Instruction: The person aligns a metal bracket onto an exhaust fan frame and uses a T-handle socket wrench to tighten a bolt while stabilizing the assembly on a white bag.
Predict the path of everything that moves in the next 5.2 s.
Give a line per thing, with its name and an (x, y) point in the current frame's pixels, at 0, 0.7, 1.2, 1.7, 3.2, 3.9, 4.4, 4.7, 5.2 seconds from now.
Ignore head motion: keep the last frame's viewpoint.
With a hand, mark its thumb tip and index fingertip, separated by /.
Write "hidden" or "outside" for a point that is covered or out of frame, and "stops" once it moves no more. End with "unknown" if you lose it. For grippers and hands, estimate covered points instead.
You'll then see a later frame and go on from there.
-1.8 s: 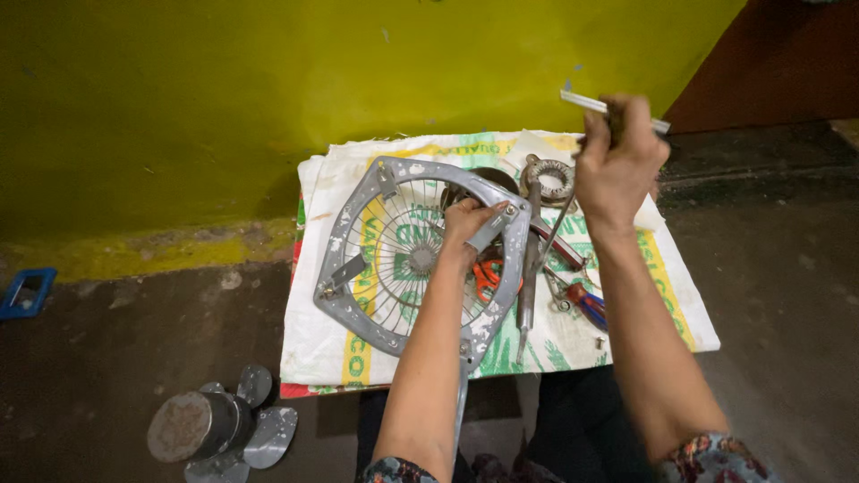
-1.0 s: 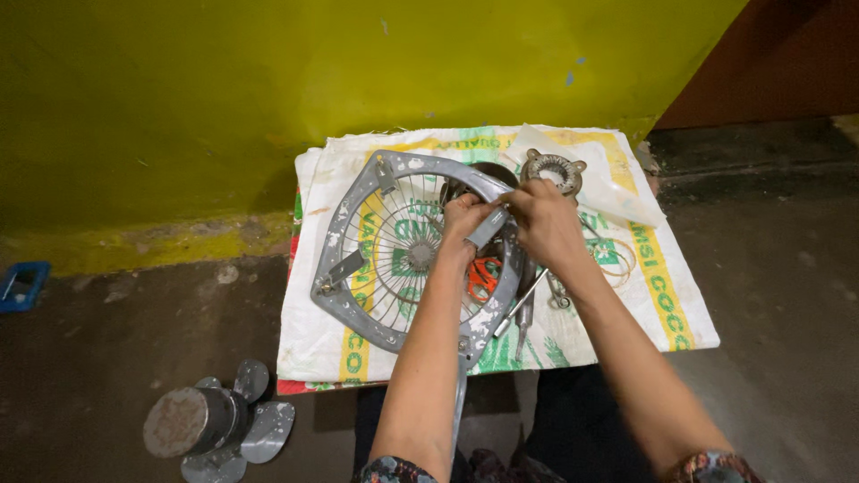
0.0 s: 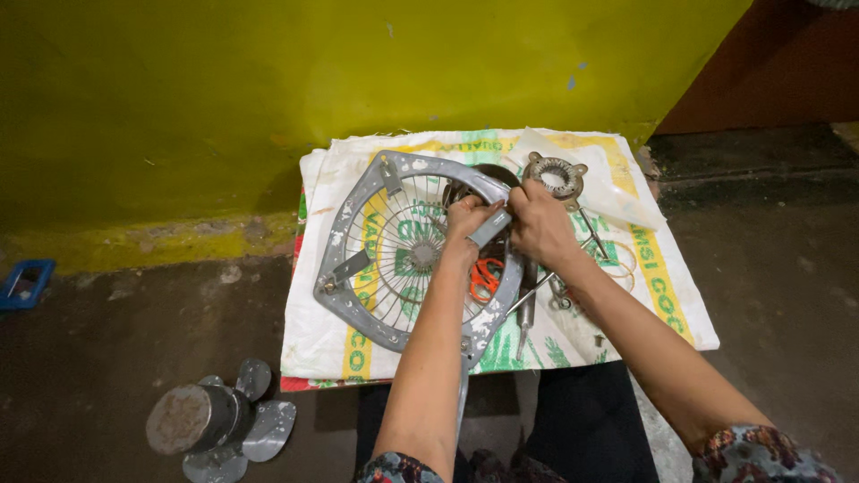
grey exhaust fan frame with wire grille: (421, 255) (418, 253) (420, 256) (417, 253) (419, 252) (420, 253) (430, 231) (455, 194) (464, 204)
long grey metal bracket: (464, 389) (464, 389) (464, 389) (464, 389) (464, 389) (472, 390) (479, 390) (577, 313) (539, 278)
left hand: (501, 204)/(497, 203) (502, 204)/(497, 196) (500, 201)/(496, 200) (499, 202)/(495, 197) (498, 202)/(494, 196) (482, 198)/(484, 192) (488, 170)/(475, 144) (476, 205)/(469, 196) (458, 203)/(421, 162)
right hand: (517, 223)/(517, 207) (520, 216)/(518, 201) (529, 215)/(519, 201) (517, 213)/(518, 204) (520, 213)/(518, 200) (514, 221)/(537, 210) (507, 202)/(518, 181) (533, 150)/(529, 129) (533, 182)/(543, 144)

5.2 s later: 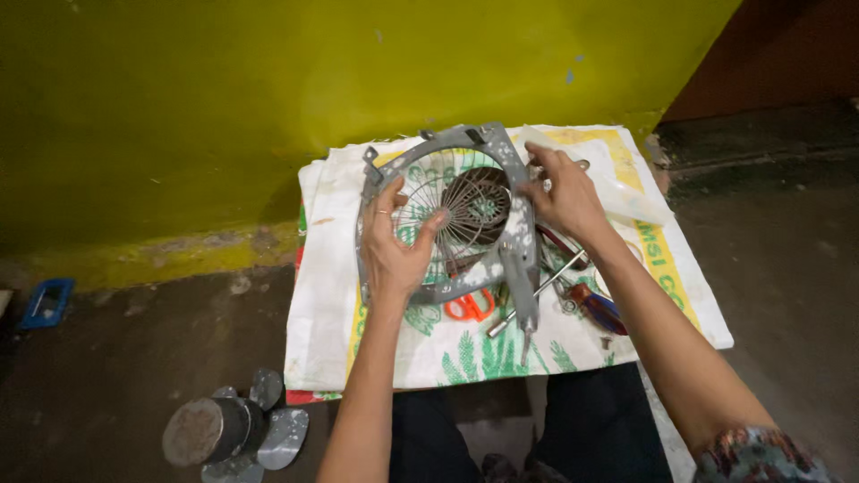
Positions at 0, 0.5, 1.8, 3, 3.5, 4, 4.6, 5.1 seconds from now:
grey exhaust fan frame with wire grille: (448, 215) (435, 221) (435, 224) (425, 226) (424, 227) (430, 231) (404, 220) (402, 223)
long grey metal bracket: (521, 288) (507, 327) (465, 211) (468, 222) (479, 232) (462, 215) (441, 199) (446, 197)
left hand: (439, 216)/(398, 177) (405, 204)/(388, 229) (398, 227)/(399, 228) (511, 239)/(500, 249) (512, 249)/(507, 250) (501, 231)/(493, 254) (480, 202)/(470, 228) (486, 206)/(484, 223)
right hand: (519, 188)/(527, 149) (519, 324)/(494, 287) (448, 218)/(476, 219) (520, 225)/(516, 215) (523, 261)/(519, 247) (516, 251)/(518, 241) (500, 223)/(496, 206) (499, 221)/(502, 216)

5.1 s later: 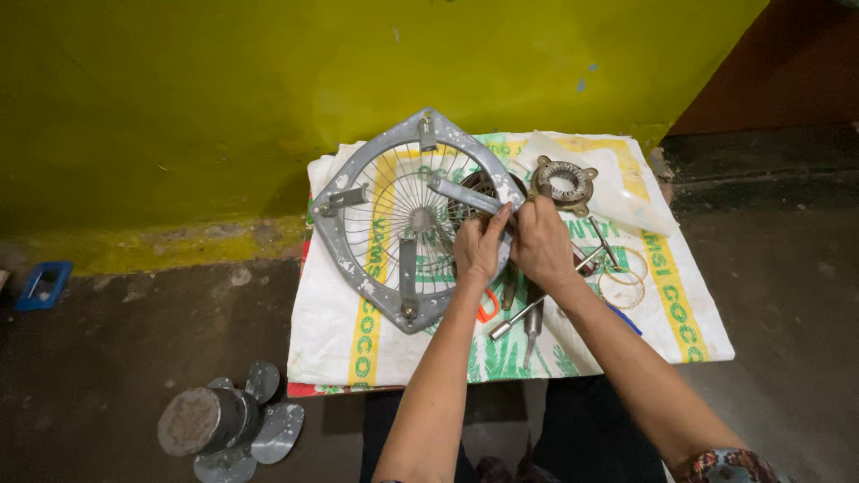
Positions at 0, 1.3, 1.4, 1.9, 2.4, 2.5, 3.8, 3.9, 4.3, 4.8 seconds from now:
T-handle socket wrench: (548, 294) (548, 294) (548, 294) (548, 294) (548, 294) (542, 301) (523, 185) (523, 189) (528, 178) (513, 190)
long grey metal bracket: (467, 196) (468, 198) (461, 218) (464, 218) (460, 215) (461, 214) (456, 213) stops
left hand: (507, 207)/(502, 225) (502, 205)/(503, 222) (505, 210)/(499, 205) (508, 211)/(503, 212) (496, 207)/(500, 199) (498, 209)/(501, 202) (494, 204)/(505, 205) (494, 205)/(506, 206) (491, 205)/(502, 205) (489, 205)/(492, 209)
right hand: (518, 223)/(523, 218) (510, 230)/(510, 204) (515, 232)/(508, 208) (517, 226)/(515, 215) (524, 235)/(542, 215) (529, 257)/(552, 249) (527, 169)/(537, 158) (521, 175)/(531, 164) (523, 202)/(514, 191) (528, 223)/(512, 202)

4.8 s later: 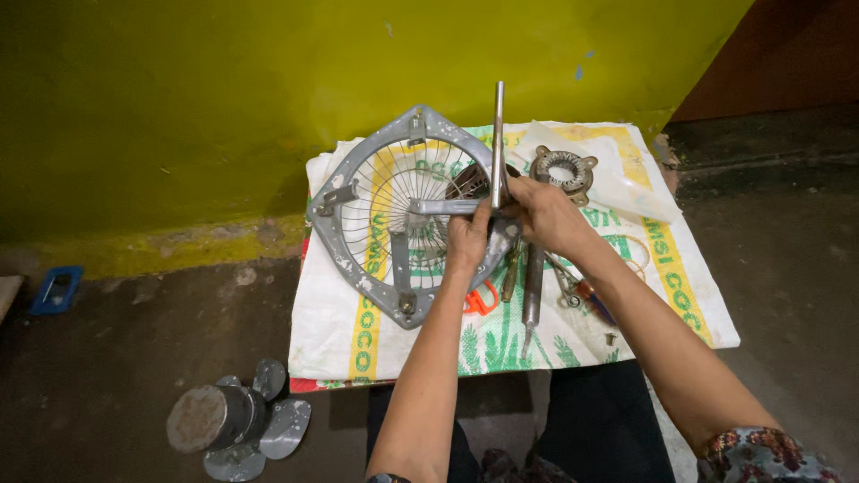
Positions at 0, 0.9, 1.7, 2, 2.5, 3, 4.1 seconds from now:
T-handle socket wrench: (501, 181) (505, 210) (525, 181) (517, 192) (531, 193) (534, 191) (532, 175)
right hand: (526, 216)/(509, 196) (511, 218)/(499, 203) (500, 206)/(520, 206) (497, 203)/(517, 204) (502, 211)/(505, 201) (518, 216)/(510, 204) (503, 210)/(514, 207)

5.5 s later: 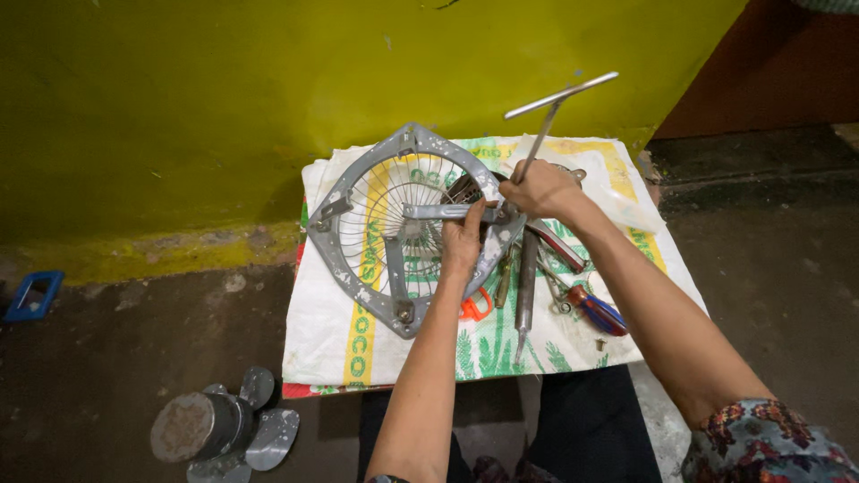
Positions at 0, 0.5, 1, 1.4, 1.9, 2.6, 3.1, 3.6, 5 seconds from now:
T-handle socket wrench: (534, 149) (511, 150) (520, 158) (498, 168) (508, 169) (486, 142) (471, 150) (482, 155) (520, 160)
left hand: (481, 202)/(492, 203) (480, 203)/(485, 202) (479, 209)/(484, 211) (501, 228)/(493, 200) (496, 222)/(493, 199) (497, 216)/(497, 201) (502, 213)/(499, 202) (513, 213)/(508, 207) (509, 225)/(498, 210)
right hand: (503, 189)/(519, 199) (495, 199)/(510, 201) (496, 195)/(510, 205) (494, 188)/(501, 200) (496, 187)/(511, 198) (489, 196)/(513, 202) (504, 183)/(514, 137) (444, 122)/(421, 113) (491, 114)/(532, 91)

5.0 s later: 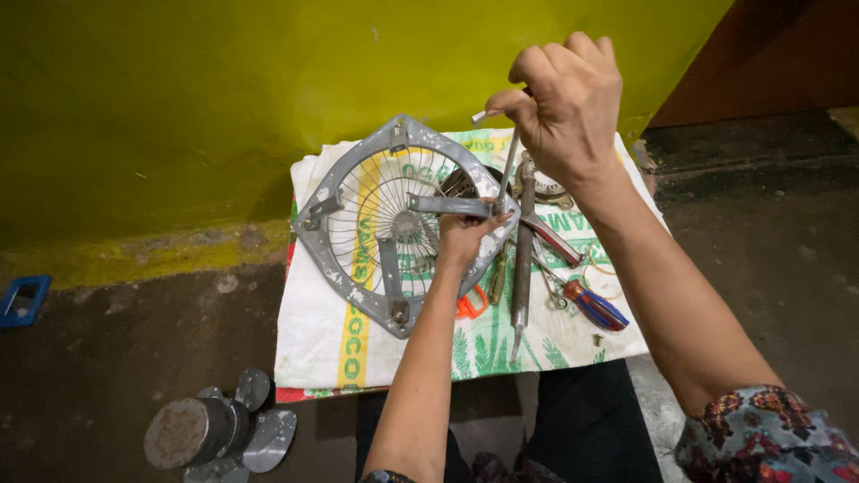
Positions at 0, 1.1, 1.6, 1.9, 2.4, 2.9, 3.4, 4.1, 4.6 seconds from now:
right hand: (480, 109)/(523, 85) (502, 119)/(485, 92) (476, 164)/(497, 83) (469, 152)/(521, 80) (524, 101)/(502, 52) (481, 141)/(487, 75) (496, 133)/(497, 79) (523, 81)/(515, 35) (491, 134)/(517, 60)

